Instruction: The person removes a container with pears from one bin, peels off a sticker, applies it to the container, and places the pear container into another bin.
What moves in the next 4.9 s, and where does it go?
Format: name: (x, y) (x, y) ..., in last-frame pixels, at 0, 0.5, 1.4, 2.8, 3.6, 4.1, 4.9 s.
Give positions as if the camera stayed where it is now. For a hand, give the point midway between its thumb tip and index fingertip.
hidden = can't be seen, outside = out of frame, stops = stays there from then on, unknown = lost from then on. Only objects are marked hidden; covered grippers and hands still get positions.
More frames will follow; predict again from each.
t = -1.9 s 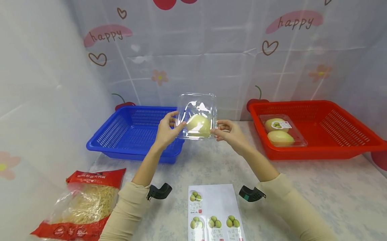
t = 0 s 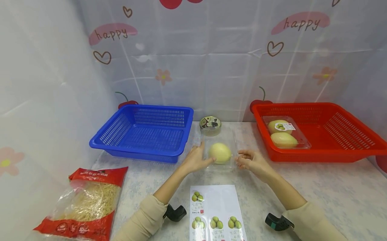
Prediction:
left hand: (210, 149) (210, 150) (225, 162) (201, 152) (197, 178) (192, 190) (191, 191)
right hand: (238, 155) (240, 150) (225, 124) (242, 146) (240, 152) (213, 181) (202, 195)

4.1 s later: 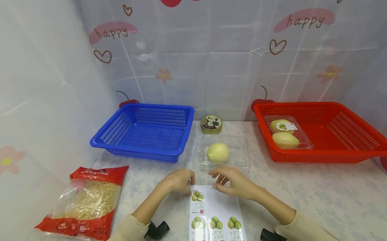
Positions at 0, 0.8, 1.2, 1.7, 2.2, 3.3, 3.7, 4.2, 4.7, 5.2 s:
white sheet of pear stickers: (216, 214) (216, 214) (216, 215) (216, 213) (216, 213) (217, 206) (216, 202) (218, 212) stops
left hand: (192, 190) (191, 191) (191, 191) (190, 191) (191, 188) (192, 191) (191, 190) (193, 195) (200, 207) (200, 209)
right hand: (213, 181) (202, 195) (200, 197) (201, 190) (202, 192) (202, 190) (201, 188) (204, 188) (202, 193) (202, 194)

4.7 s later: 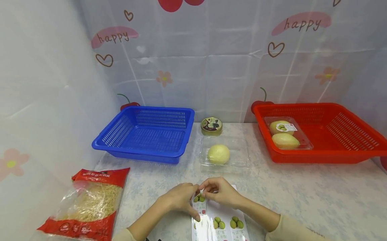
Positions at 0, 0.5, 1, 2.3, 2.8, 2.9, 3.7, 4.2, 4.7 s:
pear label sticker: (200, 204) (199, 205) (200, 205) (216, 182) (226, 151) stops
left hand: (201, 208) (200, 210) (200, 211) (204, 199) (217, 156) (220, 153) (229, 158) (230, 163) (231, 165)
right hand: (203, 193) (202, 195) (203, 196) (221, 176) (231, 147) stops

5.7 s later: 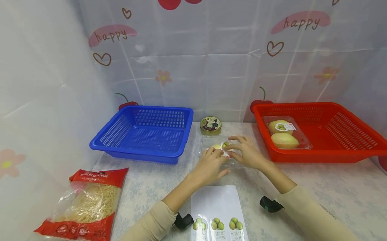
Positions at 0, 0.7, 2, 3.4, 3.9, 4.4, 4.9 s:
left hand: (231, 165) (231, 165) (230, 156) (204, 144) (207, 144) (212, 150) (213, 149)
right hand: (229, 152) (229, 148) (230, 160) (252, 153) (247, 160) (241, 152) (241, 148)

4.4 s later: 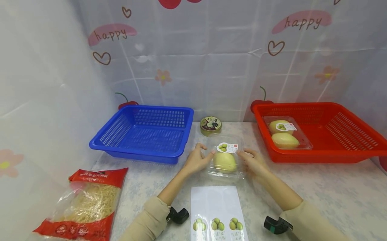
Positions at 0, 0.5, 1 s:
clear plastic container with one pear: (226, 157) (226, 155) (238, 134)
pear label sticker: (227, 148) (228, 145) (240, 126)
left hand: (212, 150) (213, 149) (222, 139)
right hand: (241, 152) (242, 148) (255, 127)

